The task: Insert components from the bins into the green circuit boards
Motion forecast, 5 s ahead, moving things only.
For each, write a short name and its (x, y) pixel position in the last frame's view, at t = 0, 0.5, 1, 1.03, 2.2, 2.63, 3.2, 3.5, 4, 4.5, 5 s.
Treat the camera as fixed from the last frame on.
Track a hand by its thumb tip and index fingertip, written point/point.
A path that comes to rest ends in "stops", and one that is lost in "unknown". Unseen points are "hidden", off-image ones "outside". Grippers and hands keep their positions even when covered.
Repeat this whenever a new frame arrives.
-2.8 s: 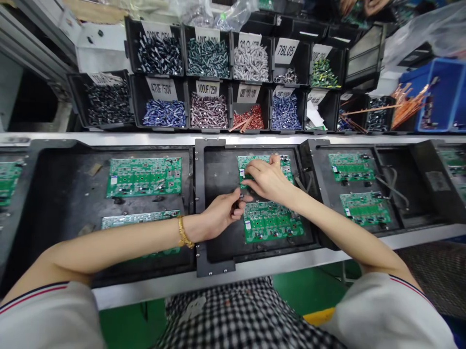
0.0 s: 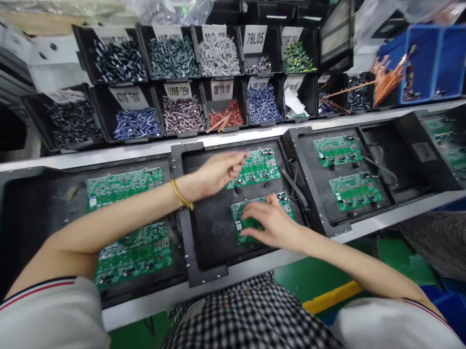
black tray with two green circuit boards: (242, 204) (242, 204) (242, 204) (242, 204) (242, 204) (242, 204) (242, 204) (242, 204) (242, 204) (289, 192) (321, 187)
stained black tray with two green circuit boards: (93, 233) (93, 233) (93, 233) (93, 233) (93, 233) (93, 233) (111, 234) (146, 228) (172, 227) (191, 219) (204, 213)
bunch of small dark capacitors: (237, 163) (263, 177) (266, 179) (266, 180) (276, 200) hidden hidden hidden hidden hidden (92, 254)
left hand: (242, 150)/(248, 154) (264, 167)/(273, 174) (270, 176)/(276, 174) (270, 175)/(276, 174) (279, 189)/(287, 193) (213, 242)/(205, 251) (207, 252)/(189, 278) (232, 246)/(216, 267) unknown
right hand: (244, 222)/(247, 219) (278, 165)/(273, 168) (279, 151)/(277, 154) (279, 152)/(277, 154) (290, 194)/(285, 194) (298, 196)/(294, 200) (303, 195)/(300, 198) (321, 191)/(317, 194) (327, 189)/(323, 192) (334, 188)/(329, 190) (234, 176)/(227, 182)

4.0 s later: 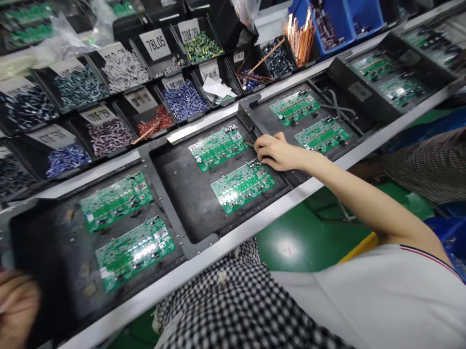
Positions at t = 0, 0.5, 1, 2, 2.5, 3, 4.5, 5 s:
black tray with two green circuit boards: (217, 176) (223, 176) (263, 152) stops
stained black tray with two green circuit boards: (98, 242) (110, 236) (122, 229) (171, 205) stops
bunch of small dark capacitors: hidden hidden (15, 289) (158, 190) (116, 188) (149, 181) (183, 180) (196, 206)
right hand: (265, 160)/(264, 165) (269, 157)/(267, 161) (163, 177)/(164, 185) (163, 161)/(162, 165) (169, 160)/(176, 163) (185, 155)/(189, 157) (183, 169)/(189, 172) (222, 186)/(224, 189)

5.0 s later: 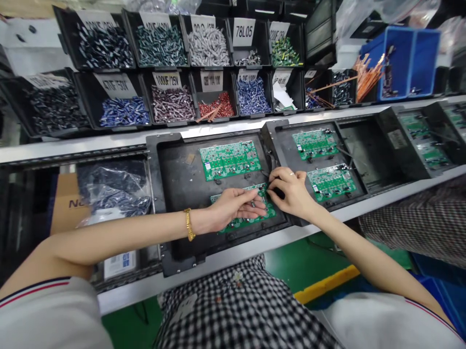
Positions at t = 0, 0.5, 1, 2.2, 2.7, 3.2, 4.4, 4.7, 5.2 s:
bunch of small dark capacitors: (252, 202) (247, 200) (263, 196) (255, 189) hidden hidden hidden hidden hidden
bunch of brown capacitors: hidden hidden hidden hidden hidden (174, 93) (227, 165) (229, 165) (226, 168)
left hand: (259, 192)/(262, 204) (255, 189)/(258, 200) (268, 185)/(266, 203) (262, 178)/(260, 192) (158, 35)/(167, 29) (179, 88)/(182, 93) (233, 149)/(236, 154) (236, 151)/(238, 157) (231, 160)/(240, 155)
right hand: (272, 190)/(272, 193) (269, 190)/(270, 191) (270, 194)/(270, 195) (271, 184)/(270, 187) (268, 149)/(265, 153) (259, 139)/(257, 143) (252, 144)/(253, 147) (240, 152)/(236, 157) (251, 141)/(245, 144)

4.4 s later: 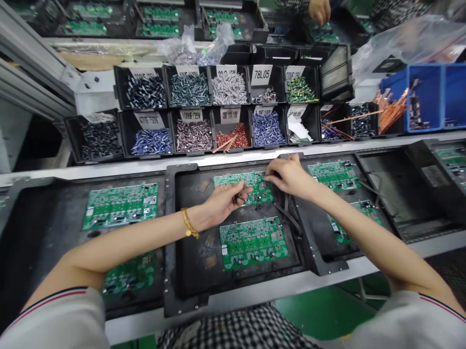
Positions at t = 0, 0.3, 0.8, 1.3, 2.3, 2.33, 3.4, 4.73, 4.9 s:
bunch of brown capacitors: (239, 198) (241, 200) (237, 201) (236, 202) (236, 204) (236, 204) (252, 243) (182, 129) hidden
left hand: (245, 182)/(248, 188) (248, 185)/(251, 193) (243, 193)/(252, 189) (245, 188)/(249, 195) (244, 194)/(248, 195) (243, 194)/(247, 195) (263, 237)/(266, 240) (198, 126)/(202, 128) unknown
right hand: (265, 176)/(266, 179) (252, 189)/(248, 192) (264, 172)/(258, 173) (264, 172)/(258, 174) (259, 174)/(258, 176) (259, 174)/(258, 176) (272, 218)/(272, 223) (271, 223)/(271, 224) (273, 223)/(269, 225)

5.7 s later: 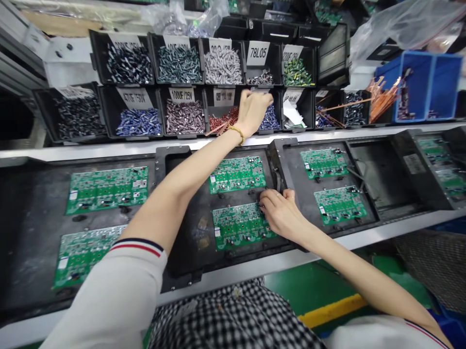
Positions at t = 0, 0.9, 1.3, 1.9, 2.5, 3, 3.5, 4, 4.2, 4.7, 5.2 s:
bunch of blue capacitors: (268, 105) (250, 210) (240, 206) (246, 195) (242, 192) hidden hidden hidden hidden hidden hidden
bunch of black capacitors: hidden hidden hidden hidden hidden (130, 69) (174, 122) (224, 182) (227, 182) (225, 187) (228, 191)
left hand: (274, 102)/(279, 106) (257, 202)/(251, 219) (243, 197)/(252, 202) (247, 191)/(251, 194) (247, 186)/(244, 196) (135, 70)/(135, 74) unknown
right hand: (266, 205)/(262, 206) (256, 209)/(256, 209) (272, 199)/(269, 201) (271, 198)/(266, 202) (247, 190)/(245, 192) (260, 150)/(257, 155) (258, 152)/(256, 157) (255, 153)/(254, 157) (250, 158)/(248, 160) (251, 171)/(251, 173) (261, 161)/(258, 160)

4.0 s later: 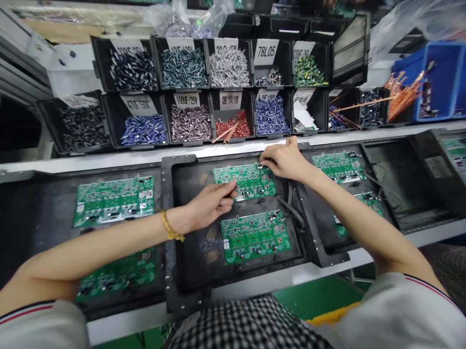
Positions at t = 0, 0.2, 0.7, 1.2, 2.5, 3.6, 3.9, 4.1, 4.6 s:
bunch of black capacitors: (233, 194) (236, 194) (234, 199) (237, 203) (241, 201) (224, 212) (246, 216) (253, 230) (256, 228)
left hand: (237, 179)/(236, 189) (243, 182)/(241, 195) (239, 190)/(248, 195) (245, 193)/(252, 191) (247, 186)/(250, 195) (229, 200)/(233, 212) (249, 206)/(251, 218) (262, 225)/(269, 229) (269, 217)/(275, 223)
right hand: (264, 160)/(263, 164) (260, 167)/(257, 168) (262, 182)/(262, 183) (270, 168)/(267, 167) (277, 168)/(278, 168) (230, 191)/(234, 190) (255, 213)/(254, 212) (291, 220)/(289, 218) (295, 217)/(294, 217)

